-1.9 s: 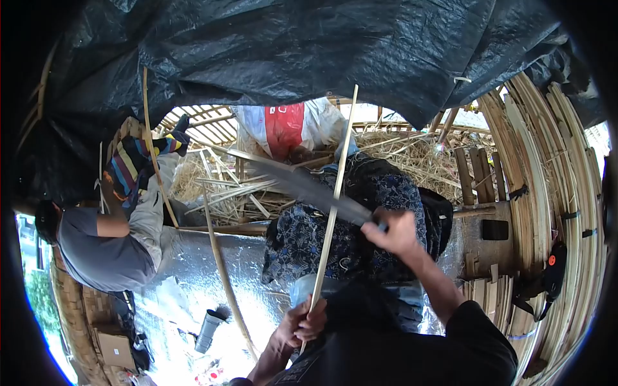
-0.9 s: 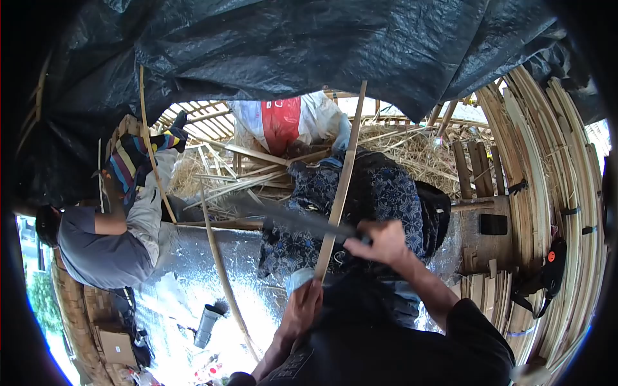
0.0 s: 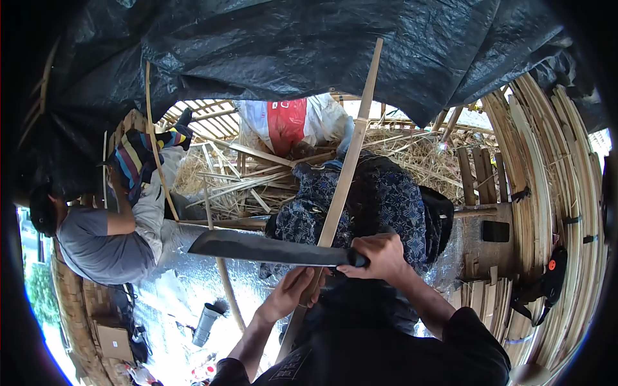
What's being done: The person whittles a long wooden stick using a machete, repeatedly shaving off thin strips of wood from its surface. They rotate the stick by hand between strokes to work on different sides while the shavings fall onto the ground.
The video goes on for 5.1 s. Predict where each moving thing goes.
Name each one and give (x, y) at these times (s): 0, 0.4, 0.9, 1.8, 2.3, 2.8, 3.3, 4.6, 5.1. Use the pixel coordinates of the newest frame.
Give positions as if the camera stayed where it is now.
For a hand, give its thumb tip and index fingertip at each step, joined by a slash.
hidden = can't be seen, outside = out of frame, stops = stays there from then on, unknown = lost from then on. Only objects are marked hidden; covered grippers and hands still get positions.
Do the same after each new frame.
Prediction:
long flat wooden stick: (341, 193) (348, 196) (353, 187) (356, 205) (350, 199) (346, 209) (346, 207) (326, 204) (334, 199)
machete with black handle: (285, 252) (294, 227) (299, 210) (323, 188) (291, 236) (330, 182) (351, 154) (397, 151) (294, 227)
left hand: (316, 274)/(329, 271) (319, 267)/(338, 264) (323, 279)/(314, 269) (323, 292)/(318, 289) (316, 283)/(310, 279) (312, 296)/(306, 294) (309, 303)/(304, 301) (296, 294)/(302, 316) (304, 286)/(312, 306)
right hand: (339, 266)/(363, 254) (346, 254)/(367, 244) (346, 240)/(370, 232) (356, 220)/(376, 217) (337, 254)/(360, 242) (362, 217)/(386, 215) (379, 190)/(399, 195) (413, 195)/(419, 209) (345, 259)/(362, 249)

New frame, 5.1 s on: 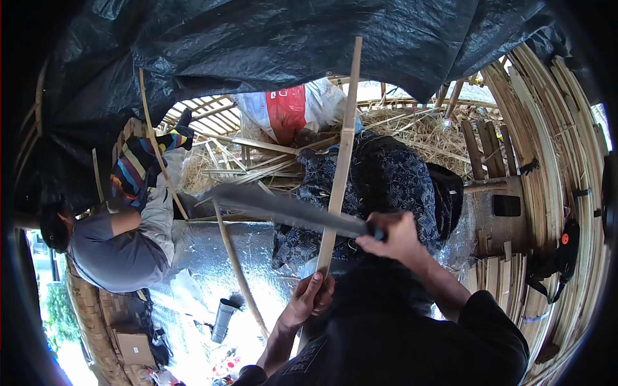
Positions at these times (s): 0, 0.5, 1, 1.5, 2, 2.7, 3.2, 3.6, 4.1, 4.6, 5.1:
long flat wooden stick: (340, 181) (342, 181) (343, 189) (347, 180) (349, 175) (358, 180) (346, 185) (339, 166) (364, 179) (366, 164) (355, 176)
machete with black handle: (301, 213) (286, 232) (295, 249) (414, 110) (331, 167) (317, 199) (378, 104) (408, 117) (374, 107) (343, 127) (291, 254)
left hand: (316, 272)/(326, 292) (322, 284)/(330, 308) (323, 279)/(332, 300) (320, 279)/(331, 299) (328, 278)/(330, 297) (326, 283)/(325, 300) (320, 285)/(320, 301) (324, 262)/(330, 283) (326, 245)/(357, 253) (334, 261)/(342, 266) (334, 261)/(343, 268)
right hand: (356, 242)/(373, 231) (344, 247)/(363, 231) (345, 249)/(361, 230) (418, 161)/(412, 180) (372, 205)/(387, 200) (373, 210)/(390, 191) (405, 144)/(419, 157) (416, 179)/(413, 190) (358, 191)/(363, 196) (364, 191)/(368, 198) (345, 266)/(366, 246)

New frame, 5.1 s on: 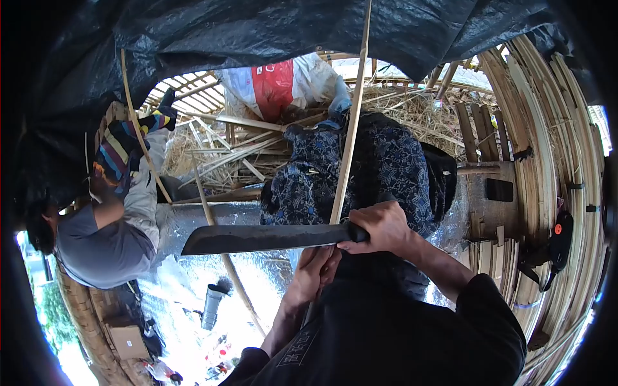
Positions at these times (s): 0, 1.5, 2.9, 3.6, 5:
long flat wooden stick: (349, 152) (330, 167) (342, 171) (329, 173) (316, 200)
machete with black handle: (280, 236) (278, 218) (280, 264) (471, 96) (375, 98)
left hand: (326, 243)/(335, 250) (315, 244)/(326, 262) (326, 260)/(336, 272) (304, 250)/(316, 278) (308, 303)/(318, 303)
right hand: (338, 248)/(359, 227) (336, 230)/(358, 210) (333, 264)/(355, 237) (471, 140)/(459, 158) (396, 132)/(415, 145)

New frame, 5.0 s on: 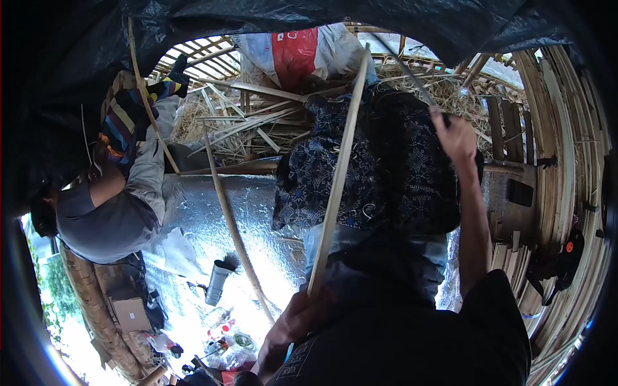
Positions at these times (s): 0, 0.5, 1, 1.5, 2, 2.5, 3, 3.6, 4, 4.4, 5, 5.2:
long flat wooden stick: (339, 181) (368, 142) (371, 170) (363, 144) (367, 152) (373, 147) (362, 153) (366, 149) (371, 149) (366, 146) (353, 145) (369, 153)
machete with black handle: (410, 77) (320, 182) (407, 92) (306, 194) (286, 223) (310, 221) (316, 211) (316, 203) (324, 173) (325, 146) (308, 217) (347, 104)
left hand: (322, 293)/(331, 293) (347, 253)/(353, 255) (337, 283)/(337, 283) (320, 236)/(336, 266) (338, 234)/(345, 253) (343, 247)/(345, 262) (337, 255)/(334, 249) (337, 254)/(337, 255) (340, 254)/(338, 252) (334, 265)/(328, 251) (334, 257)/(327, 243) (335, 270)/(331, 259)
right hand: (429, 117)/(447, 133) (378, 211)/(400, 202) (431, 138)/(443, 149) (369, 220)/(394, 205) (353, 237)/(378, 217) (373, 220)/(397, 201) (370, 215)/(399, 201) (376, 218)/(404, 199) (381, 204)/(410, 192) (378, 185)/(402, 174) (368, 213)/(395, 195) (393, 157)/(417, 151)

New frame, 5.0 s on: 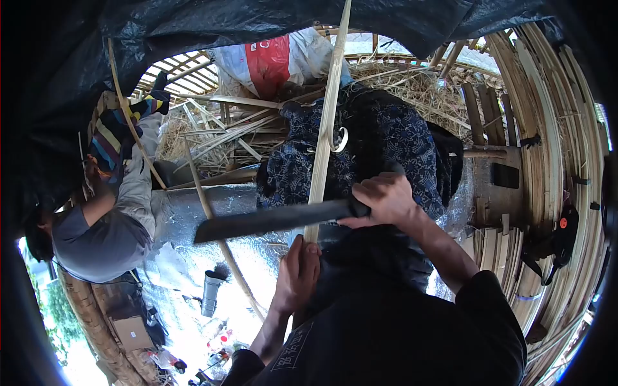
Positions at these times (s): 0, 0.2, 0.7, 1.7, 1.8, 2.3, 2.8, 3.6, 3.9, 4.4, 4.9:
long flat wooden stick: (324, 145) (340, 150) (356, 147) (322, 144) (335, 143) (323, 133) (336, 139) (357, 120) (301, 136) (299, 190) (303, 189)
machete with black handle: (285, 218) (315, 105) (364, 59) (341, 156) (377, 96) (337, 139) (350, 119) (426, 47) (408, 55) (269, 177) (272, 198)
left hand: (316, 256)/(308, 243) (317, 268)/(311, 258) (317, 277)/(315, 270) (306, 267)/(304, 272) (305, 278)/(301, 275) (301, 279)/(301, 274) (304, 287)/(301, 271) (301, 282)/(300, 275) (294, 274)/(302, 269) (293, 245)/(305, 253) (303, 208)/(312, 221)
right hand: (344, 209)/(370, 189) (365, 152)/(390, 144) (396, 111)/(413, 123) (392, 149)/(418, 140) (414, 110)/(434, 114) (389, 141)/(418, 127) (402, 131)/(423, 118) (436, 98)/(429, 124) (416, 98)/(404, 130) (318, 184)/(340, 173) (318, 208)/(340, 191)

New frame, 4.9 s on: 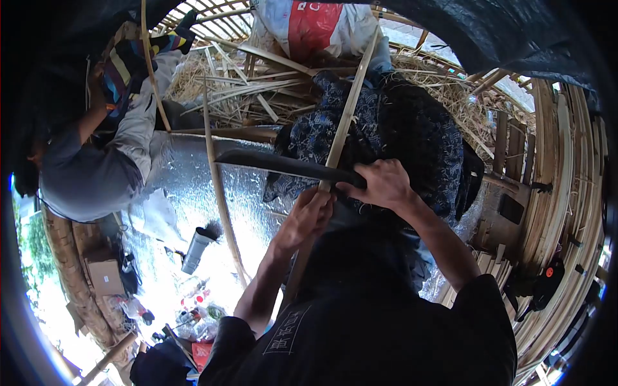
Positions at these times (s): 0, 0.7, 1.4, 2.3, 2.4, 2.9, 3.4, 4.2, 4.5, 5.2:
long flat wooden stick: (331, 166) (324, 184) (328, 182) (357, 148) (363, 150) (353, 131) (369, 133) (365, 134) (364, 110) (360, 98)
machete with black handle: (293, 167) (286, 188) (290, 209) (303, 157) (330, 95) (295, 161) (350, 87) (381, 73) (343, 112) (461, 73)
left hand: (326, 187)/(332, 202) (315, 218)/(321, 233) (316, 255)/(314, 239) (319, 242)/(315, 249) (319, 246)/(317, 252) (326, 232)/(323, 231) (326, 250)/(323, 254) (323, 249)/(319, 254) (323, 233)/(321, 247) (316, 233)/(321, 247)
right hand: (340, 189)/(364, 177) (334, 205)/(358, 187) (340, 212)/(367, 195) (367, 165)/(396, 151) (382, 137)/(410, 128) (353, 194)/(382, 183) (398, 135)/(429, 137) (413, 118)/(418, 142) (390, 163)/(410, 161) (470, 122)/(456, 149)

